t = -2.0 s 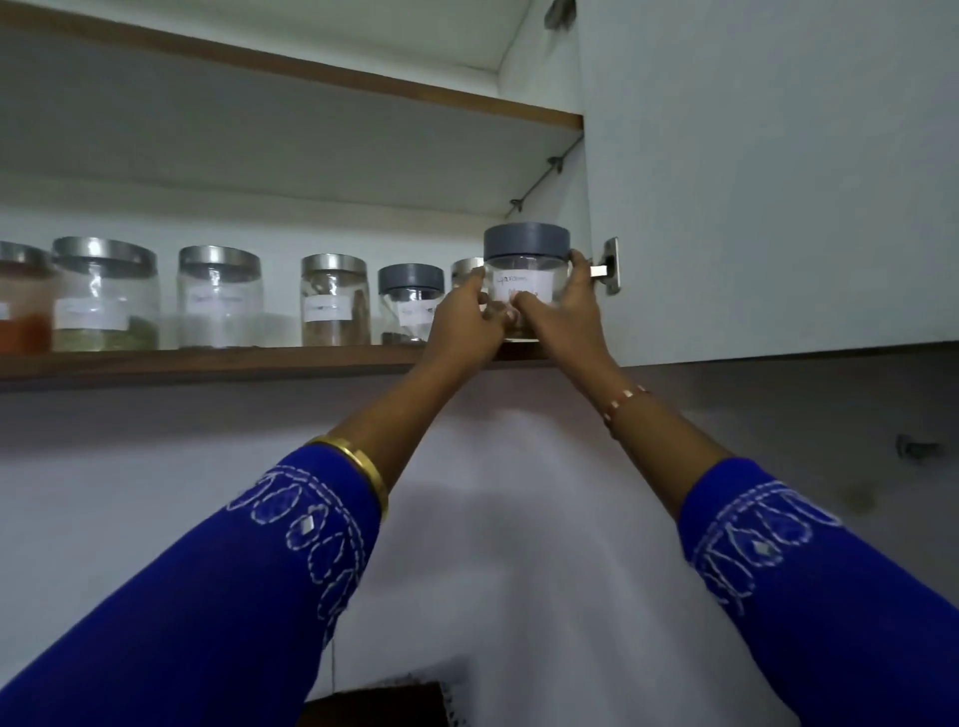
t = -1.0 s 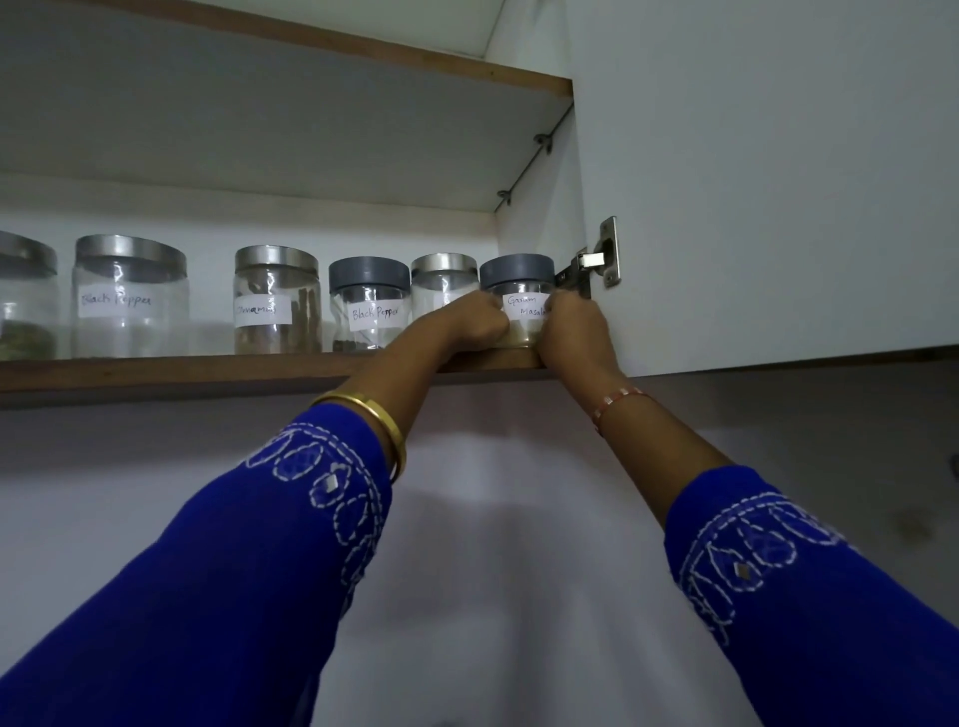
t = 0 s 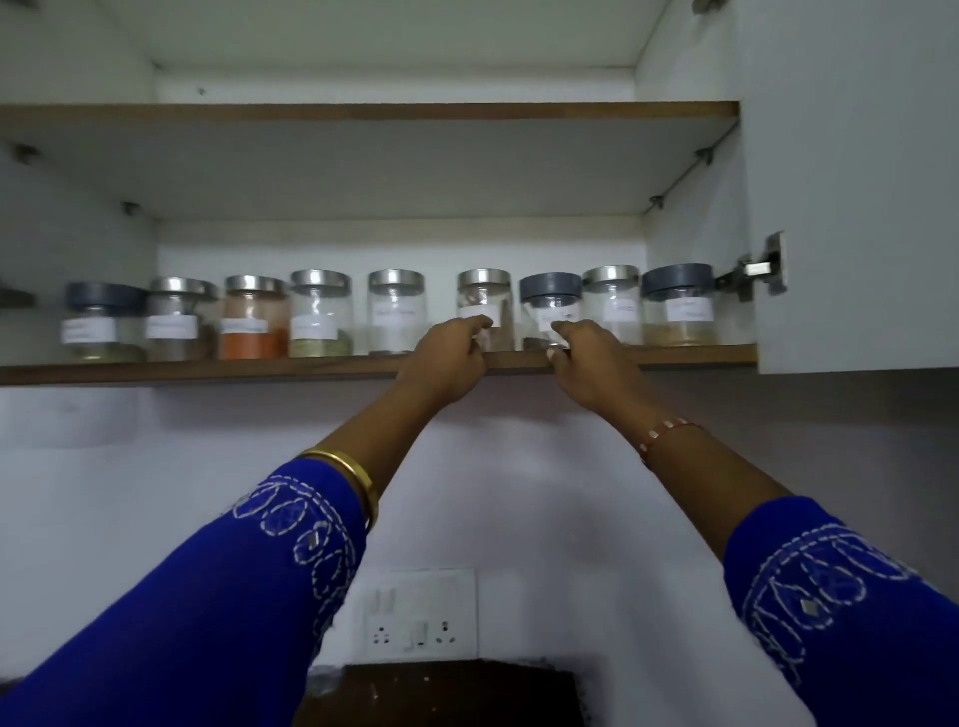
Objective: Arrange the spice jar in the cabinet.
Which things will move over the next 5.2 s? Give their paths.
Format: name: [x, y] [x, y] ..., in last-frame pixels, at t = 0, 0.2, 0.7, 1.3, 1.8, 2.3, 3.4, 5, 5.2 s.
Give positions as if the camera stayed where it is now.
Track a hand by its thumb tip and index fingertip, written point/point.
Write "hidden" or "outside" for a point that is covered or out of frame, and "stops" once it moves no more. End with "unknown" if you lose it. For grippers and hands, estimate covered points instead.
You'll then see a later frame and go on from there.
grey-lidded coriander powder jar: [105, 322] [105, 322] [105, 322] [105, 322] [103, 321] [119, 324] [136, 330] stops
steel-lidded brown spice jar: [180, 319] [180, 319] [180, 319] [180, 319] [176, 320] [203, 325] hidden [206, 330] [206, 330]
left hand: [469, 341]/[486, 315] [347, 340]/[371, 318] [52, 368]/[90, 343] [44, 347]/[74, 362] [89, 334]/[115, 357] [116, 361]/[127, 376] [126, 358]/[133, 370] [234, 356]/[225, 371] [240, 361]/[232, 372]
right hand: [554, 345]/[556, 329] [453, 335]/[460, 319] [174, 357]/[195, 329] [100, 361]/[145, 369] [126, 344]/[154, 356] [158, 357]/[181, 358] unknown

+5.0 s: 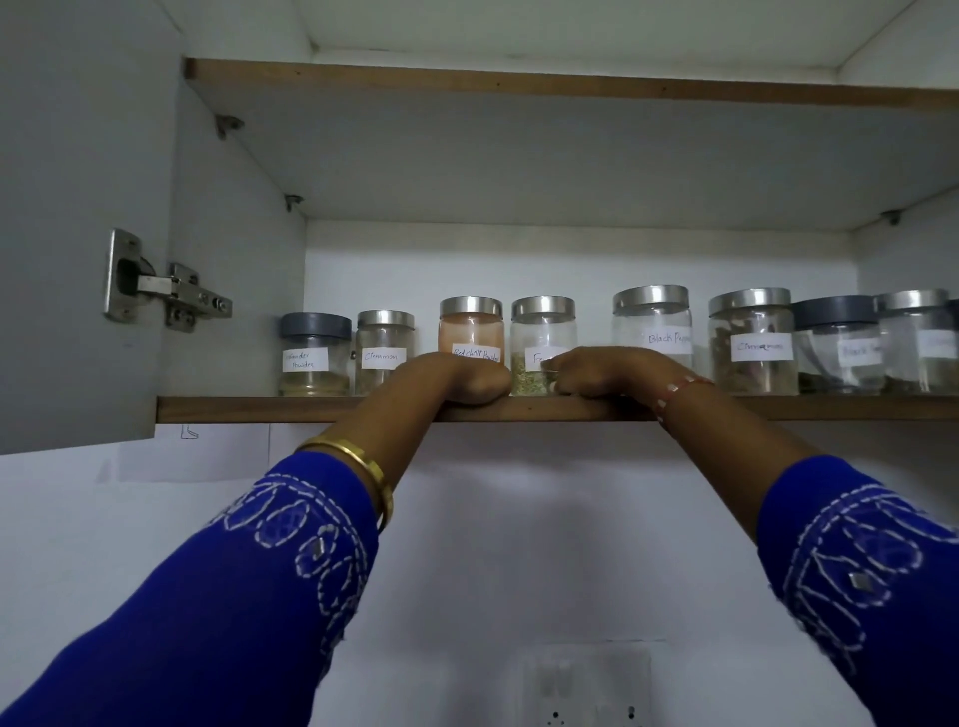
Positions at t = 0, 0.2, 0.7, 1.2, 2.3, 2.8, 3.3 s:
steel-lidded green fennel jar: [544, 346] [535, 347] [518, 348] stops
left hand: [495, 389]/[496, 409] [492, 393]/[494, 408] [496, 391]/[483, 399] [485, 368]/[478, 376] [510, 437]/[493, 378] [519, 439]/[494, 380] [720, 405]/[690, 403]
right hand: [565, 377]/[559, 370] [552, 380]/[546, 373] [528, 395]/[529, 379] [540, 396]/[536, 401] [612, 436]/[596, 374] [618, 438]/[600, 368] [770, 387]/[746, 357]

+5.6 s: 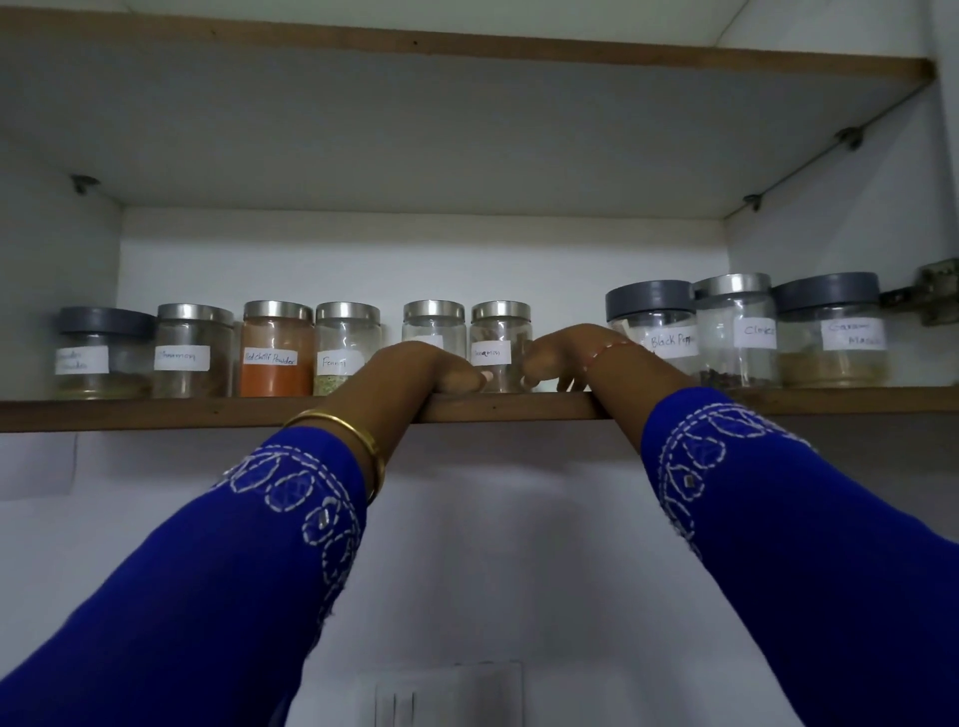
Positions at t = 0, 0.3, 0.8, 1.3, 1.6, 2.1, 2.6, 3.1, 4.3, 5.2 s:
grey-lidded black pepper jar: [653, 330] [653, 330] [653, 330] [653, 330] [653, 330] [653, 330] [661, 327] [622, 333] [587, 345] [586, 346]
steel-lidded cloves jar: [736, 331] [736, 331] [736, 331] [736, 331] [736, 331] [736, 331] [744, 328] [702, 333] [655, 346] [656, 340]
left hand: [483, 377]/[456, 389] [490, 350]/[474, 372] [552, 357]/[545, 384] [758, 424]/[730, 397] [786, 444]/[753, 403] [818, 416]/[779, 390] [780, 374]/[723, 383] [722, 367]/[679, 350] [659, 371]/[643, 374] [799, 371]/[769, 342]

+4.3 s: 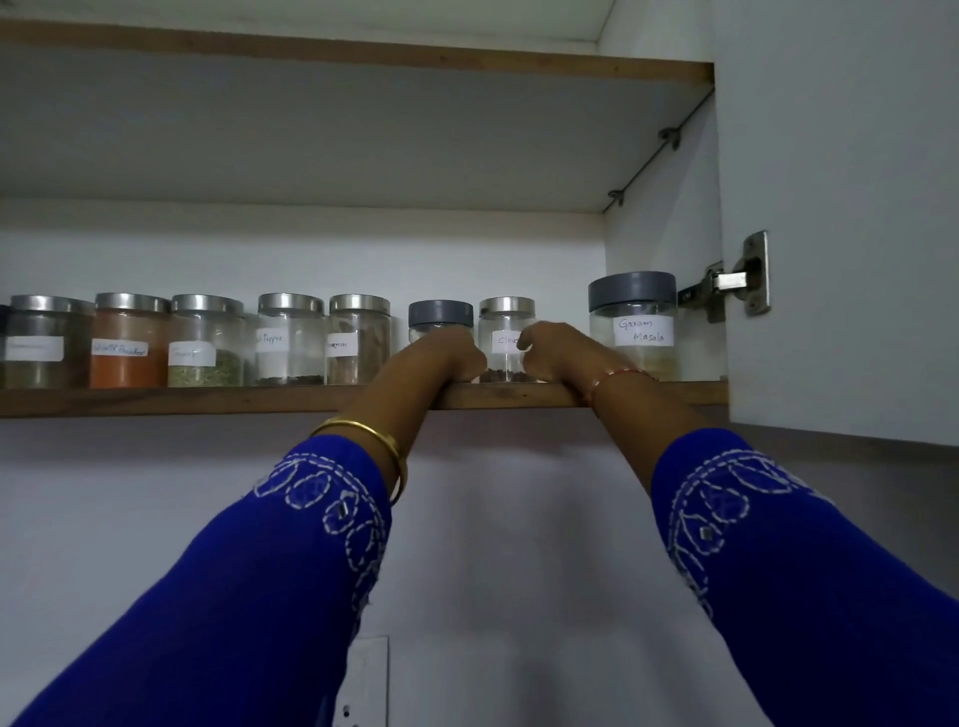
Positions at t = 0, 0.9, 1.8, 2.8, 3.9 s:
grey-lidded garam masala jar: [634, 327] [622, 330] [586, 337] stops
left hand: [473, 364]/[472, 366] [581, 365]/[577, 337] [557, 367]/[546, 363] [523, 450]/[511, 376] unknown
right hand: [526, 356]/[519, 347] [630, 362]/[623, 319] [590, 375]/[587, 366] [627, 438]/[632, 380] outside

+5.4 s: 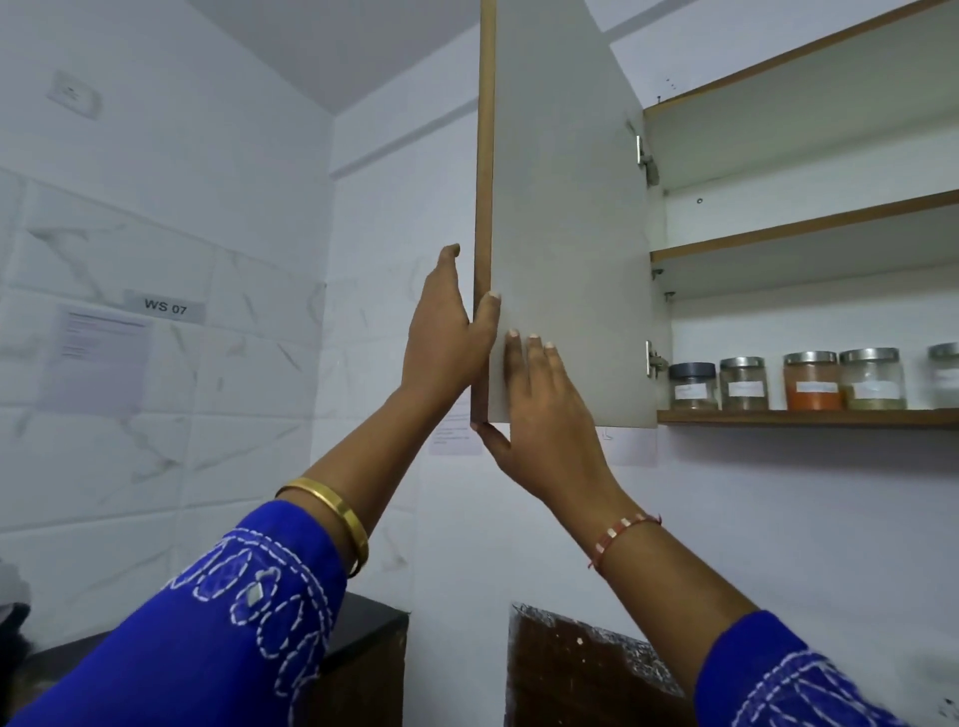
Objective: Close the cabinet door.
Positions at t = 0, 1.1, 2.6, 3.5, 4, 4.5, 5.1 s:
wooden cabinet door: [566, 225] [704, 215] [835, 306] [810, 332] [854, 321] stops
left hand: [493, 285]/[455, 238] [745, 281]/[710, 209] outside outside outside outside unknown
right hand: [474, 417]/[517, 339] [691, 403]/[719, 347] outside outside outside outside unknown

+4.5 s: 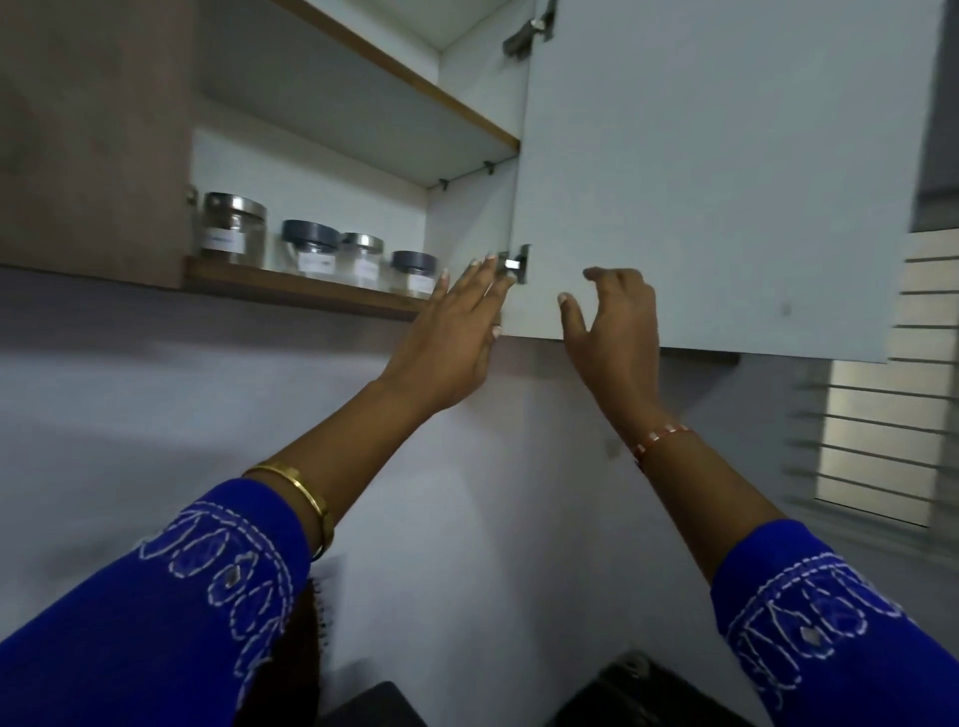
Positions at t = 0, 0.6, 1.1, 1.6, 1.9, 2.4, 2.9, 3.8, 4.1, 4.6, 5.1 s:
wooden cabinet door with white mark: [719, 177] [719, 177] [729, 198] [737, 188] [741, 175] [597, 119] [467, 123] [415, 154] [408, 173] [408, 205] [408, 205]
left hand: [493, 316]/[509, 262] [842, 297]/[851, 238] [928, 243]/[890, 190] [892, 237]/[869, 135] [860, 223]/[829, 108] [619, 167]/[564, 37] [351, 176]/[316, 79] [209, 243]/[181, 166] [197, 251]/[187, 189] [181, 281]/[188, 214] [166, 329]/[173, 269]
right hand: [567, 289]/[590, 265] [879, 307]/[902, 277] [874, 335]/[859, 317] [811, 324]/[842, 301] [803, 316]/[848, 286] [541, 287]/[610, 229] [323, 307]/[349, 244] [246, 286]/[244, 251] [236, 310]/[239, 263] [238, 331]/[235, 260] [225, 340]/[230, 261]

